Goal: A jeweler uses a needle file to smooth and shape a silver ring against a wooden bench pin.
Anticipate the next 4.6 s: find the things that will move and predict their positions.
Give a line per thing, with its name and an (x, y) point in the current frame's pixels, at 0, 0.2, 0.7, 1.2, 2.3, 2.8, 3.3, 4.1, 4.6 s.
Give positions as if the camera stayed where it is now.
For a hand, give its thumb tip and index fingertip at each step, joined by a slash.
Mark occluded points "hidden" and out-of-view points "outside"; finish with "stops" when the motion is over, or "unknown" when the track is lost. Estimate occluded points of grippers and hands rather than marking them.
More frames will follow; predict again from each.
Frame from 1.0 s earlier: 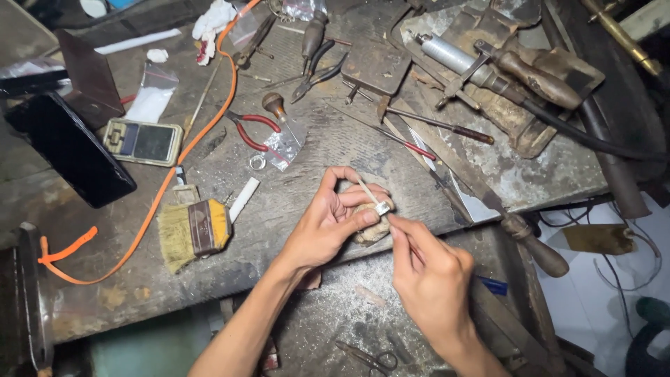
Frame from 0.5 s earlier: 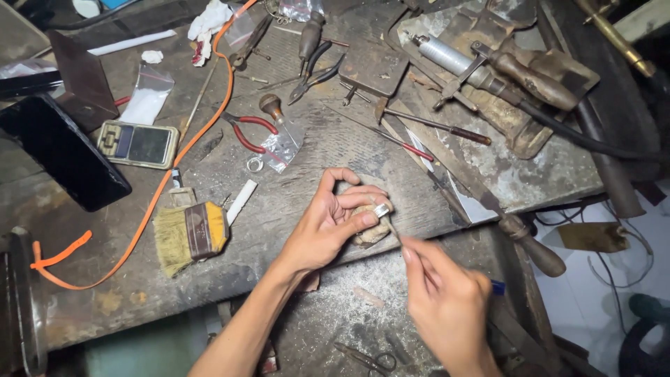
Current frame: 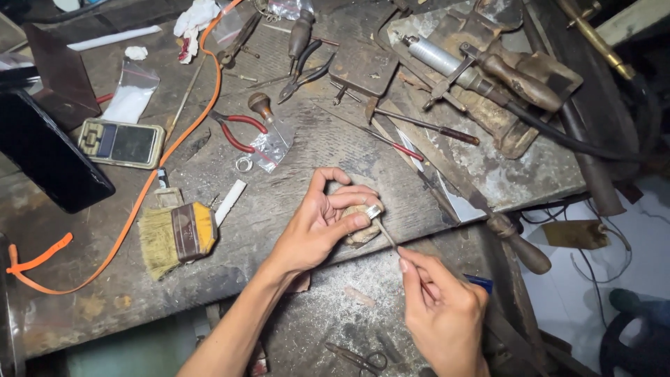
thin metal needle file: (389, 239) (370, 205) (379, 223) (389, 234) (370, 208) (381, 224) (394, 251) (396, 256) (388, 235)
left hand: (366, 219)/(349, 188) (366, 218)/(351, 188) (366, 219)/(350, 187) (367, 219)/(348, 191) (367, 213)/(344, 191) (367, 213)/(341, 196) (366, 213)/(340, 197) stops
right hand: (405, 265)/(401, 253) (385, 230)/(381, 221) (390, 242)/(385, 230) (401, 260)/(399, 246) (385, 232)/(379, 222) (394, 249)/(388, 236) (404, 275)/(402, 264) (405, 280)/(402, 265) (394, 255)/(390, 244)

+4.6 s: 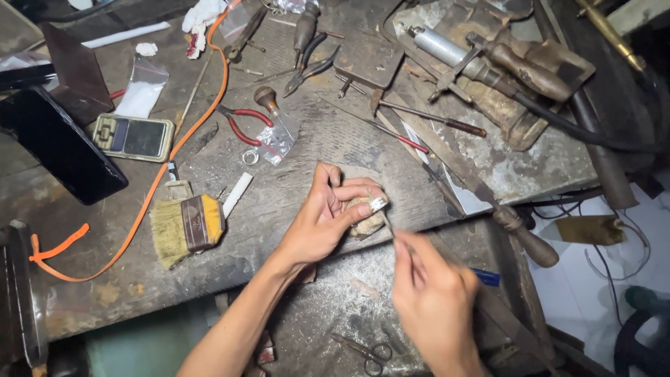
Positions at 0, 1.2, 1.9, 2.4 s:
thin metal needle file: (390, 227) (386, 220) (395, 237) (380, 206)
right hand: (396, 247)/(392, 236) (397, 242)/(390, 233) (410, 263)/(407, 249) (394, 230)/(389, 219)

